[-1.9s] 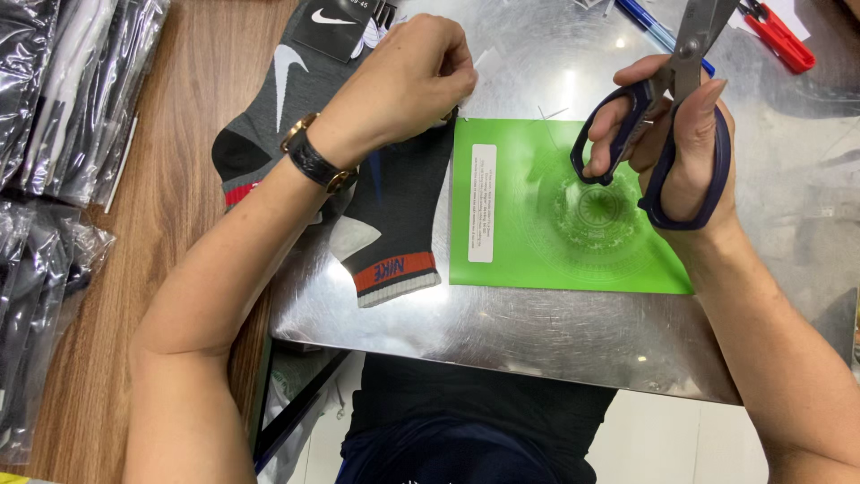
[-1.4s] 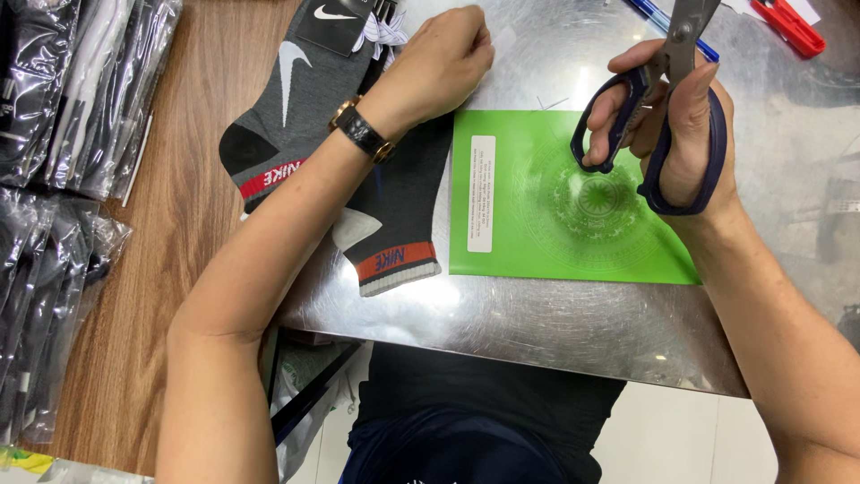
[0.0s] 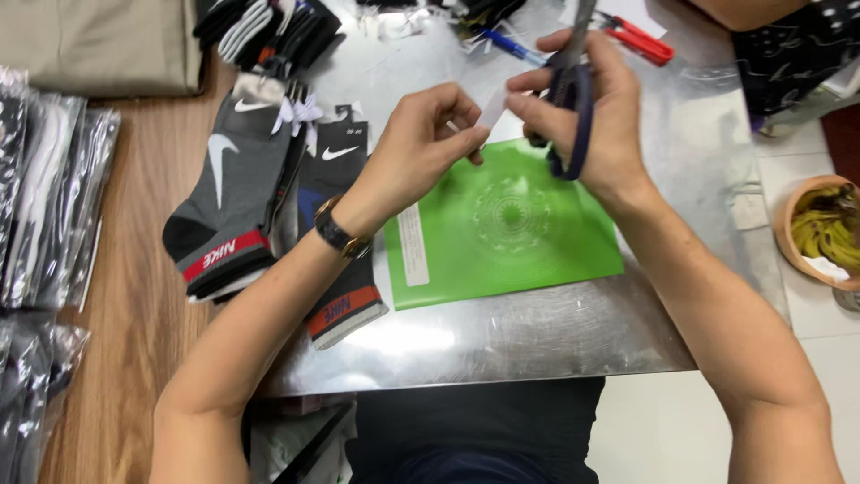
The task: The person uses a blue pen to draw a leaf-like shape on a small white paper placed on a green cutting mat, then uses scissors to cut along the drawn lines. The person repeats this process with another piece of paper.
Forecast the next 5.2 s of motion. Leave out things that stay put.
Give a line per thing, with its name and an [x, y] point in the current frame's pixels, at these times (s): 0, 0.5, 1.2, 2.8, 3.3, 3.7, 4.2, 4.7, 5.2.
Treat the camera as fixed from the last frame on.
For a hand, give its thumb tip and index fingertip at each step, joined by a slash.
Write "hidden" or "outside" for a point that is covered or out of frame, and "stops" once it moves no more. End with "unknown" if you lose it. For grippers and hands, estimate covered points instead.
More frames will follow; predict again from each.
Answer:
large scissors with navy handles: [572, 60] [546, 76] [544, 77] hidden hidden hidden [586, 166] [471, 142] [463, 143]
small white paper piece: [493, 112] [487, 140] [472, 148] [500, 184] [499, 186] [488, 172] [479, 111] [431, 65] [437, 66]
left hand: [482, 130]/[475, 130] [487, 135]/[488, 137] [474, 132]/[479, 134] [499, 175]/[504, 169] [499, 177]/[504, 173] [487, 163]/[492, 158] [472, 102]/[476, 96] [413, 58]/[424, 40] [417, 63]/[432, 46]
right hand: [512, 99]/[541, 50] [502, 115]/[515, 70] [495, 124]/[509, 80] unknown

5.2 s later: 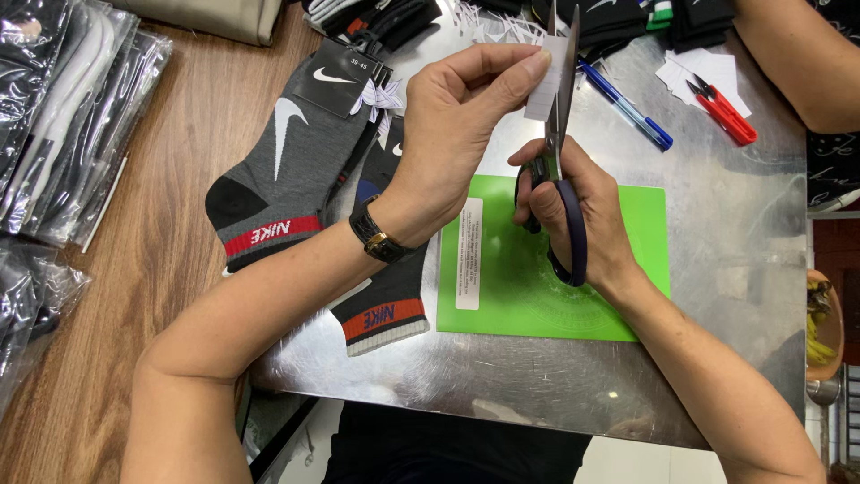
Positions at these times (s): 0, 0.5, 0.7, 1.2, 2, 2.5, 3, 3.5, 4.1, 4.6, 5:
large scissors with navy handles: [554, 159] [555, 158] [555, 161] [553, 158] [558, 163] [569, 160] [588, 156] [623, 136] [668, 108] [648, 110] [596, 143]
small white paper piece: [546, 78] [547, 84] [545, 84] [546, 84] [543, 90] [537, 92] [537, 101] [542, 111] [582, 141] [574, 136] [548, 84]
left hand: [531, 72]/[543, 58] [533, 78]/[540, 69] [532, 78]/[540, 69] [532, 81]/[543, 70] [532, 84]/[540, 75] [530, 77]/[539, 69] [535, 80]/[541, 74] [541, 96]/[544, 83] [580, 163]/[587, 121] [564, 159]/[568, 129] [537, 96]/[547, 90]
right hand: [534, 194]/[513, 165] [536, 195]/[519, 167] [539, 198]/[516, 167] [539, 199]/[518, 172] [544, 204]/[523, 180] [552, 204]/[536, 180] [570, 202]/[560, 176] [621, 172]/[580, 148] [592, 140]/[622, 101] [584, 138]/[609, 111] [587, 183]/[550, 151]

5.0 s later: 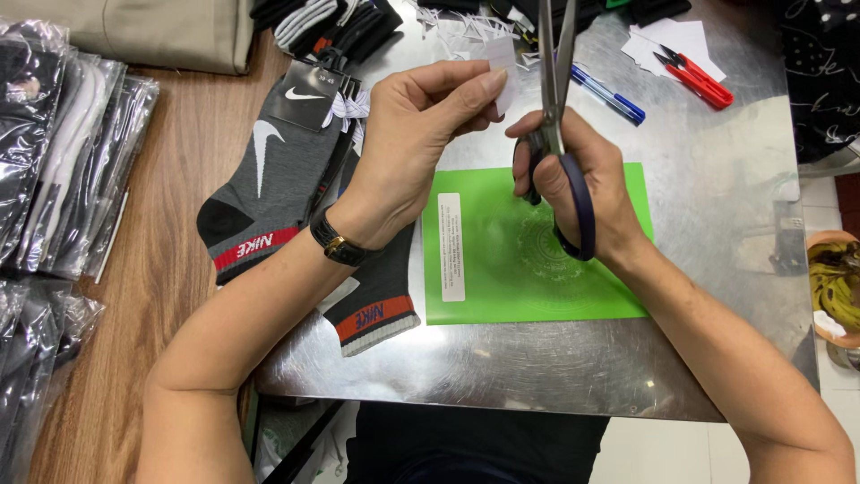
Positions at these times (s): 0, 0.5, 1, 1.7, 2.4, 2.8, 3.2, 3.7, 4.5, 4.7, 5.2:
large scissors with navy handles: [552, 128] [523, 149] [526, 151] [530, 151] [541, 137] [600, 101] [600, 98] [610, 87] [537, 139] stops
small white paper piece: [501, 73] [499, 64] [502, 66] [498, 69] [494, 75] [528, 148] [524, 148] [523, 116] [492, 70] stops
left hand: [491, 86]/[503, 79] [488, 80]/[499, 72] [491, 85]/[499, 73] [484, 82]/[493, 72] [486, 85]/[491, 80] [522, 158]/[520, 159] [514, 142]/[509, 146] [513, 127]/[510, 126] [490, 83]/[494, 100] stops
right hand: [544, 168]/[512, 140] [512, 189]/[486, 163] [516, 192]/[494, 172] [514, 193]/[504, 174] [526, 179]/[513, 152] [534, 147]/[557, 105] [543, 141]/[558, 109] [548, 126]/[569, 96] [529, 184]/[502, 154] [529, 185]/[504, 160] [522, 184]/[511, 163]

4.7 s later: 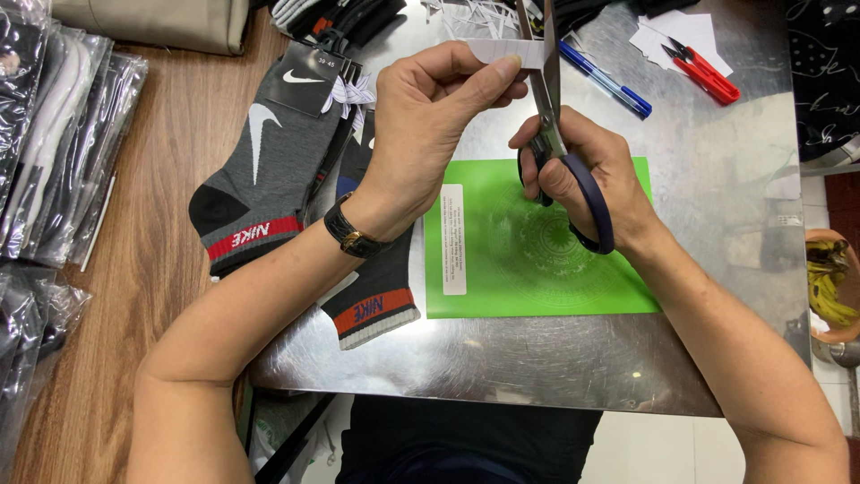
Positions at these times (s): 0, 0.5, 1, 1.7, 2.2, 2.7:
large scissors with navy handles: [552, 129] [553, 130] [562, 127] [587, 129] [602, 133] [667, 217]
small white paper piece: [507, 54] [508, 53] [505, 54] [512, 67] [519, 74] [471, 108]
left hand: [505, 69]/[506, 87] [507, 71]/[508, 89] [509, 69]/[509, 88] [511, 82]/[515, 95] [520, 91]/[521, 104] [479, 125]/[470, 136]
right hand: [545, 173]/[517, 149] [536, 172]/[523, 152] [549, 175]/[536, 154] [576, 182]/[566, 149] [591, 189]/[581, 143] [661, 264]/[669, 211]

